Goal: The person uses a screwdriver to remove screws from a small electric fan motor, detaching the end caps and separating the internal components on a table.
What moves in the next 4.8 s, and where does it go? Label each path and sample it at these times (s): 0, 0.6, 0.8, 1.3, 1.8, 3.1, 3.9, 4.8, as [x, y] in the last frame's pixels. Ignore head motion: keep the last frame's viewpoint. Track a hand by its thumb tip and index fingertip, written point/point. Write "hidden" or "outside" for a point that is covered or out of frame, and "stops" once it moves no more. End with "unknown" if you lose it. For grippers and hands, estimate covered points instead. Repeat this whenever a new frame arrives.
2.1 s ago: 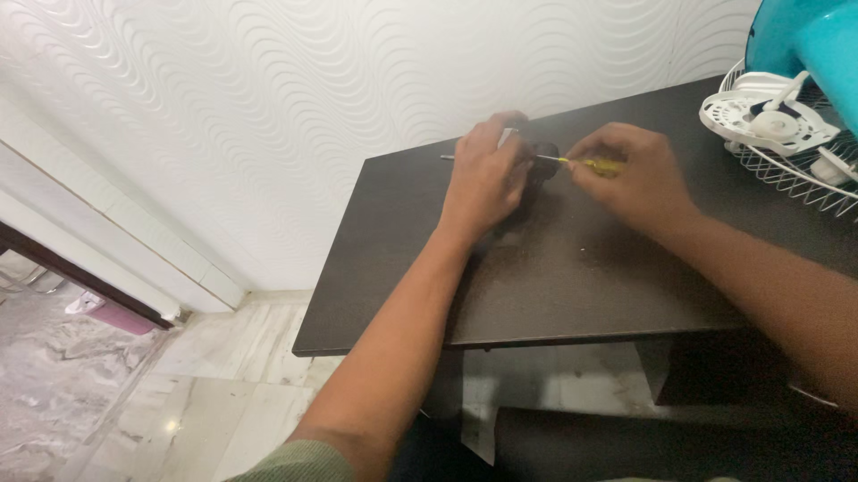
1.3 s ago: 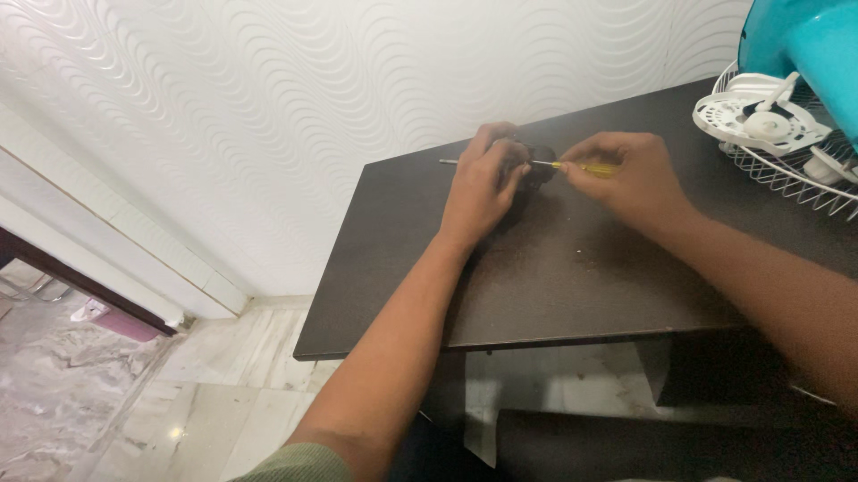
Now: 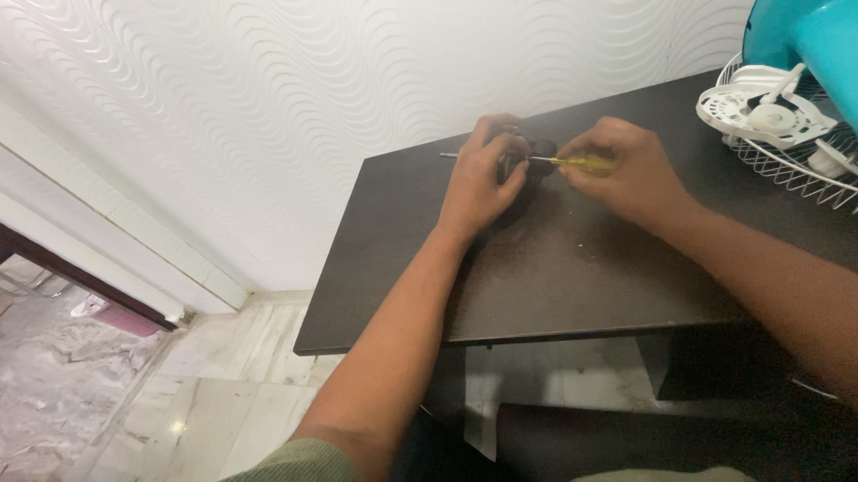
small electric fan motor: [524, 158] [525, 162] [525, 160] [524, 160] [525, 159] [539, 170] [525, 169] [517, 175]
yellow-handled screwdriver: [572, 162] [571, 167] [569, 167] [570, 167] [583, 153] [580, 165] [610, 145] [621, 152]
left hand: [523, 164]/[522, 148] [524, 167]/[523, 143] [524, 169]/[525, 140] [521, 169]/[521, 137] [532, 178]/[523, 124] [554, 190]/[542, 142] [524, 198]/[529, 145] [512, 194]/[529, 149]
right hand: [567, 174]/[565, 158] [566, 175]/[566, 163] [561, 176]/[567, 163] [571, 179]/[567, 160] [572, 167]/[582, 159] [567, 169]/[569, 154] [602, 148]/[598, 134] [605, 174]/[607, 167]

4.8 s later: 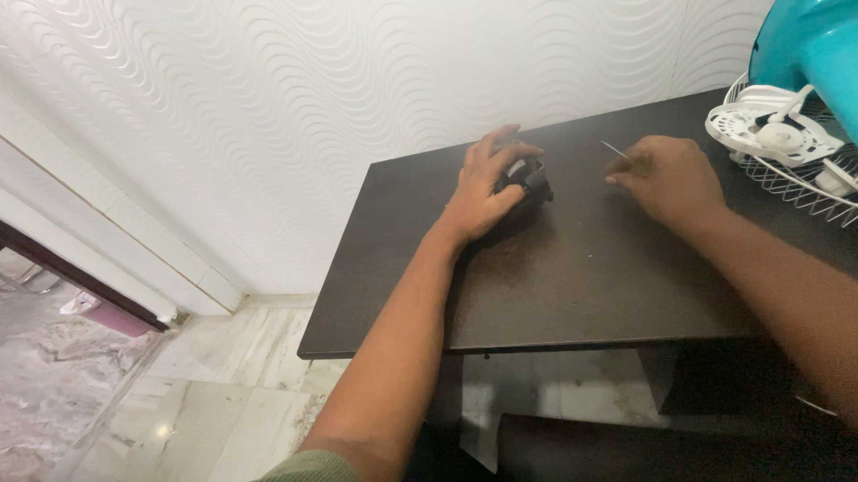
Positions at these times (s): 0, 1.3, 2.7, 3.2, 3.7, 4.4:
small electric fan motor: [524, 179] [507, 156] [513, 146] [517, 154] [513, 169] [521, 173]
yellow-handled screwdriver: [627, 159] [617, 153] [583, 181] [589, 180] [594, 181] [576, 176]
left hand: [520, 199]/[537, 154] [536, 168]/[516, 133] [486, 133]/[482, 153] [530, 156]/[497, 170] [457, 135]/[445, 126] [545, 208]/[518, 140]
right hand: [611, 181]/[613, 174] [598, 173]/[608, 151] [564, 204]/[568, 169] [575, 199]/[578, 170] [574, 190]/[584, 177] [579, 187]/[573, 168]

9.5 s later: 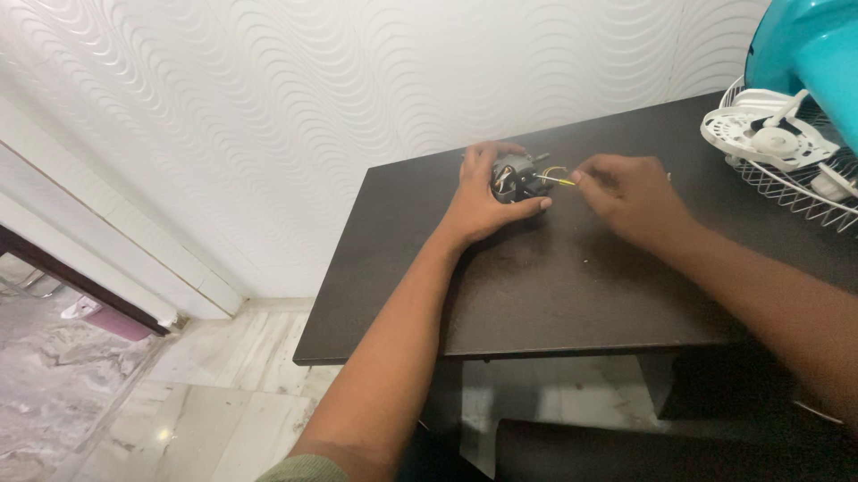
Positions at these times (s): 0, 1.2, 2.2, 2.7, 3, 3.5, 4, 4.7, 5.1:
small electric fan motor: [517, 179] [516, 176] [516, 173] [515, 173] [515, 173] [515, 175] [534, 185] [539, 190] [542, 185]
yellow-handled screwdriver: [574, 183] [582, 179] [581, 175] [579, 176] [581, 176] [584, 163] [591, 162] [589, 162] [594, 151]
small metal screw: hidden hidden hidden hidden hidden hidden [552, 188] [552, 188] [571, 176]
left hand: [544, 208]/[522, 154] [546, 206]/[522, 151] [544, 204]/[523, 148] [545, 204]/[522, 147] [545, 204]/[522, 146] [545, 206]/[522, 148] [556, 211]/[543, 162] stops
right hand: [576, 181]/[577, 176] [572, 185]/[573, 174] [572, 182]/[577, 168] [571, 183]/[578, 170] [573, 186]/[575, 175] [592, 165]/[582, 152] [567, 187]/[579, 191] [566, 183]/[574, 192] [577, 172]/[584, 186]

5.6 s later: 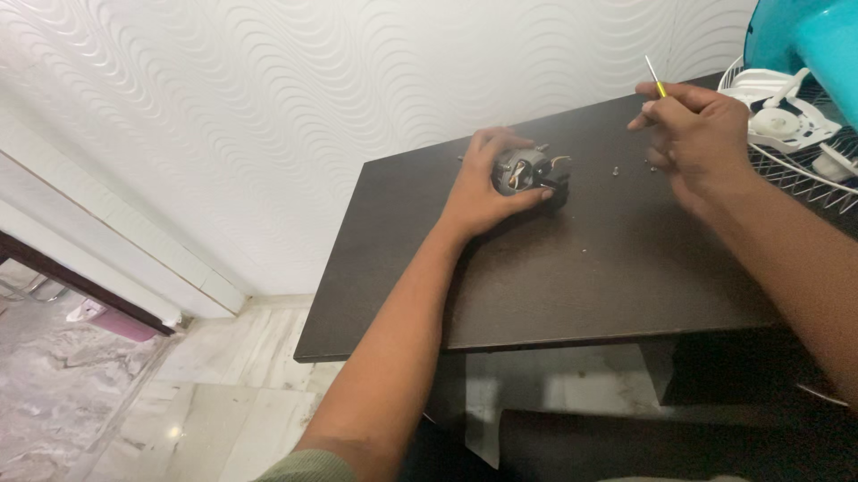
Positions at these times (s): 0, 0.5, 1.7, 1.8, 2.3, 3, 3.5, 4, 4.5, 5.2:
yellow-handled screwdriver: [661, 90] [646, 128] [645, 118] [627, 123] [581, 165] [576, 166] [577, 169] [581, 165] stops
right hand: [648, 107]/[641, 98] [638, 139]/[647, 127] [642, 132]/[649, 105] [628, 131]/[631, 115] [584, 167]/[581, 158] [578, 164]/[584, 159] [572, 182]/[573, 166] [573, 169]/[575, 158] stops

